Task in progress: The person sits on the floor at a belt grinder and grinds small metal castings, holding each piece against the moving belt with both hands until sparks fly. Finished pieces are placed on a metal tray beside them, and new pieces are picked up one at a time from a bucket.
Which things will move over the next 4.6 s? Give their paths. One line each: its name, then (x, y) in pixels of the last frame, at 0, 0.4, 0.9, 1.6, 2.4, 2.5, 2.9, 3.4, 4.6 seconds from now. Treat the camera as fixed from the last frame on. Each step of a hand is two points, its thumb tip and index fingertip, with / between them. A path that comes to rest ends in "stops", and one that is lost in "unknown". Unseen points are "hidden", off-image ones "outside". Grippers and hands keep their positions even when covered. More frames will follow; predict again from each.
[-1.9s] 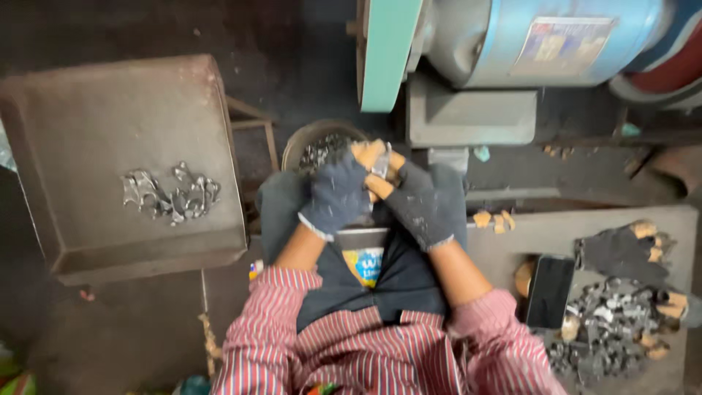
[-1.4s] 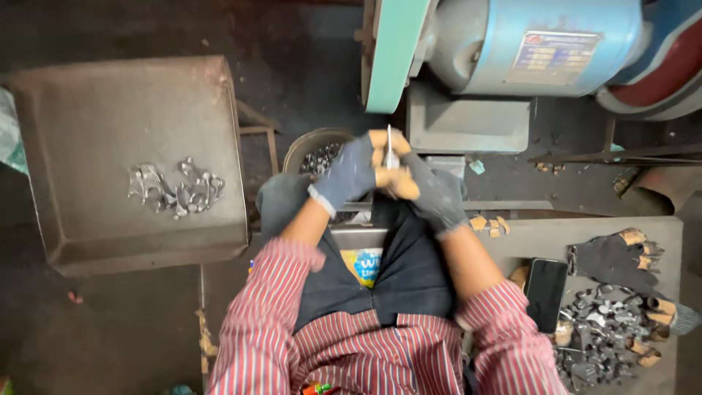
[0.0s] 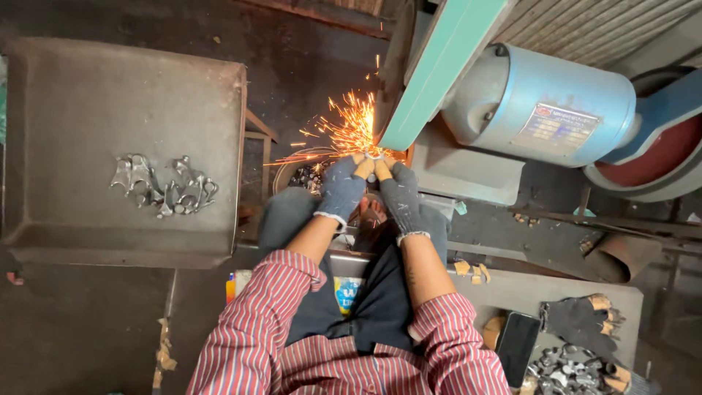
small metal casting: (374, 157) (412, 163) hidden hidden hidden hidden hidden hidden hidden
small metal casting: hidden hidden hidden hidden (396, 159) (406, 164) (402, 161) (392, 176) (388, 158)
left hand: (372, 160)/(372, 156) (413, 189)/(406, 179) (214, 150)/(181, 149) (374, 239)/(376, 228) (387, 161)/(391, 160) (399, 165)/(396, 164) (397, 163)/(395, 167) (384, 193)/(386, 180) (378, 172)/(388, 173)
right hand: (378, 161)/(372, 163) (419, 172)/(415, 165) (376, 199)/(379, 187) (378, 196)/(366, 207) (399, 166)/(395, 165) (409, 165)/(398, 169) (408, 163)/(400, 162) (391, 181)/(397, 167) (381, 163)/(380, 162)

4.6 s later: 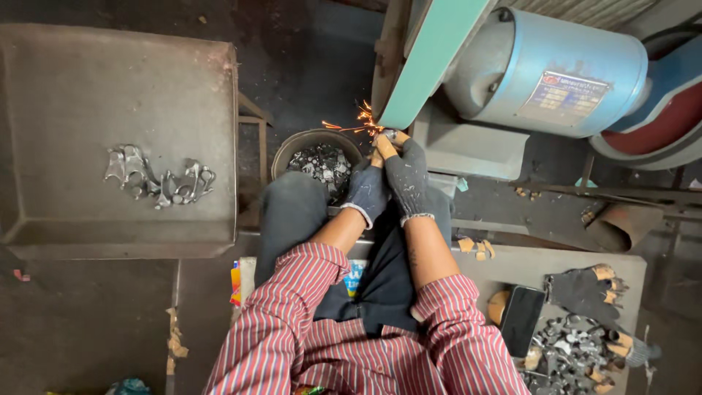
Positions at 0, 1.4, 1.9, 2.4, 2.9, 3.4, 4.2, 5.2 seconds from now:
small metal casting: (388, 135) (387, 165) (386, 179) (385, 151) (385, 153) (387, 209) (379, 159) (392, 134)
left hand: (379, 150)/(388, 151) (383, 173)/(385, 158) (385, 204)/(388, 154) (390, 156)/(396, 150) (392, 175)/(400, 148) (401, 238)/(400, 198) (374, 164)/(382, 159) (392, 139)/(386, 143)
right hand: (382, 141)/(380, 139) (388, 183)/(393, 176) (379, 193)/(382, 179) (375, 159)/(376, 138) (375, 163)/(379, 136) (379, 228)/(377, 211) (374, 150)/(372, 141) (396, 140)/(388, 144)

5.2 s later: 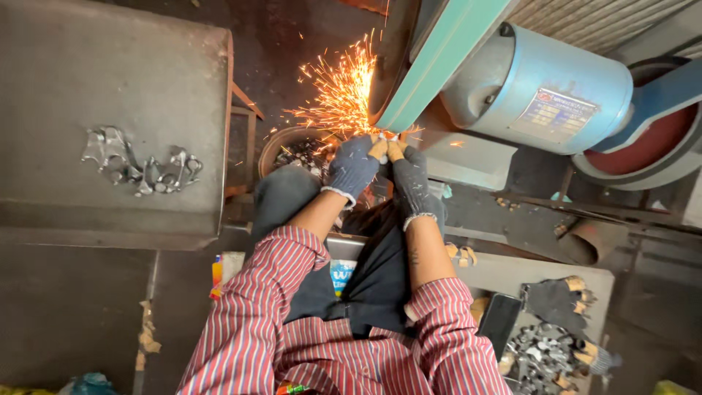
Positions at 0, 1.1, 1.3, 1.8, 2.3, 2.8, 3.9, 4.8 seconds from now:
small metal casting: hidden hidden hidden hidden (368, 181) (345, 145) (383, 163) (379, 140)
left hand: (385, 141)/(379, 145) (96, 123)/(99, 119) (124, 126)/(122, 120) (360, 179)/(345, 139) (365, 197)/(374, 192) (352, 160)/(354, 146) (376, 180)/(377, 167) (376, 149)/(371, 144)
right hand: (389, 143)/(381, 146) (304, 200)/(304, 190) (296, 197)/(295, 184) (308, 187)/(305, 173) (370, 207)/(370, 188) (361, 146)/(350, 152) (383, 172)/(399, 151) (390, 140)/(371, 134)

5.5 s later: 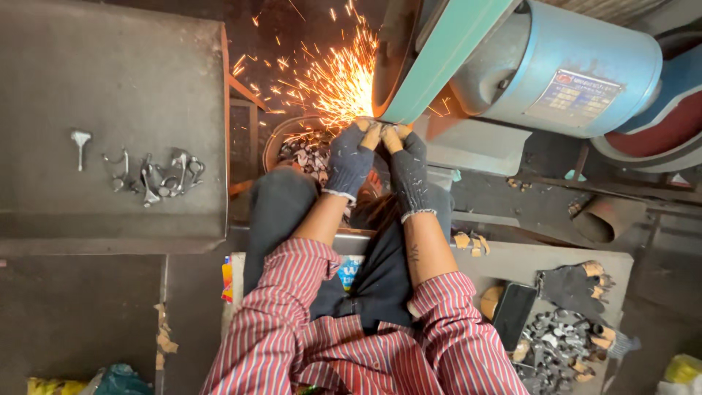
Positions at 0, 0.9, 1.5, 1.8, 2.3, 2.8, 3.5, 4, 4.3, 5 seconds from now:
small metal casting: (382, 124) (400, 150) (386, 174) (385, 138) (378, 139) (377, 184) (378, 131) (376, 142) (383, 164) (412, 140)
left hand: (375, 128)/(375, 124) (389, 155)/(388, 141) (382, 191)/(389, 148) (390, 149)/(398, 137) (382, 163)/(388, 141) (385, 208)/(369, 152) (376, 143)/(385, 135) (384, 149)/(389, 137) (389, 193)/(395, 153) (411, 162)/(408, 150)
right hand: (389, 131)/(383, 130) (392, 166)/(393, 149) (383, 198)/(398, 180) (381, 155)/(378, 134) (372, 146)/(365, 141) (381, 197)/(359, 176) (364, 141)/(365, 133) (365, 158)/(370, 149) (392, 161)/(375, 160) (424, 144)/(417, 137)

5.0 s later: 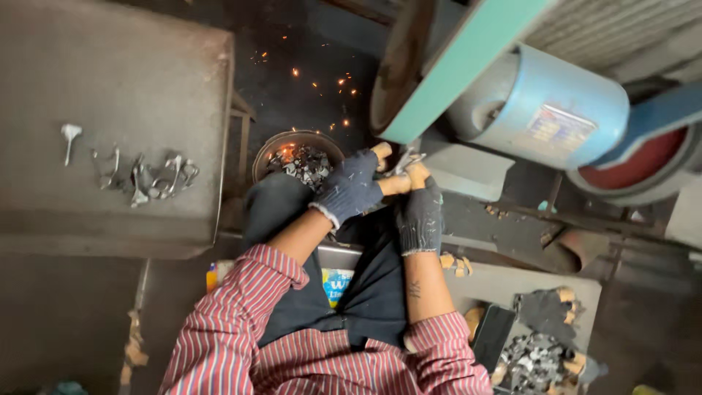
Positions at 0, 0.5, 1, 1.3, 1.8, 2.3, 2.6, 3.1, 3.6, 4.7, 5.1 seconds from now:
small metal casting: (404, 161) (382, 165) hidden hidden hidden hidden hidden hidden hidden hidden hidden
small metal casting: hidden hidden hidden (334, 189) (361, 143) (388, 152) (388, 153) (381, 170) (377, 149) (376, 147) (394, 154)
left hand: (402, 182)/(399, 171) (283, 157)/(290, 149) (156, 147)/(141, 130) (335, 200)/(333, 182) (366, 155)/(364, 144) (382, 156)/(381, 153) (381, 155)/(378, 155) (378, 184)/(376, 170) (374, 158)/(371, 156) (367, 150)/(369, 148) (388, 155)/(386, 155)
right hand: (415, 166)/(408, 159) (416, 167)/(413, 161) (313, 223)/(316, 201) (347, 192)/(345, 180) (370, 141)/(359, 141) (393, 155)/(380, 157) (395, 156)/(384, 153) (380, 180)/(396, 161) (376, 154)/(378, 164) (383, 155)/(376, 153) (404, 159)/(395, 156)

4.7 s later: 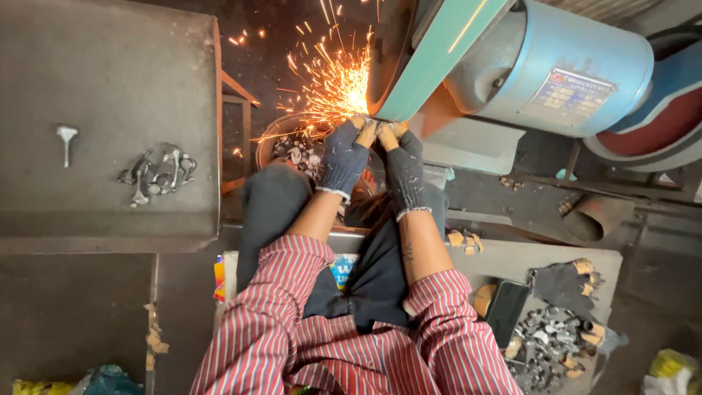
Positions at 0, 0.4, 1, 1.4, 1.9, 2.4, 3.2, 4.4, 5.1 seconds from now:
small metal casting: (378, 122) (398, 128) (382, 151) (384, 138) (376, 138) (377, 187) (370, 138) (416, 117) hidden
left hand: (370, 126)/(371, 123) (392, 129)/(390, 130) (377, 179)/(376, 144) (390, 165)/(397, 147) (376, 158)/(382, 138) (391, 212)/(381, 161) (370, 145)/(379, 136) (417, 143)/(413, 137) (186, 136)/(165, 114)
right hand: (386, 130)/(379, 128) (409, 132)/(399, 130) (382, 177)/(393, 170) (380, 162)/(375, 139) (369, 153)/(362, 151) (384, 188)/(361, 174) (364, 150)/(365, 134) (423, 110)/(405, 111) (305, 195)/(306, 176)

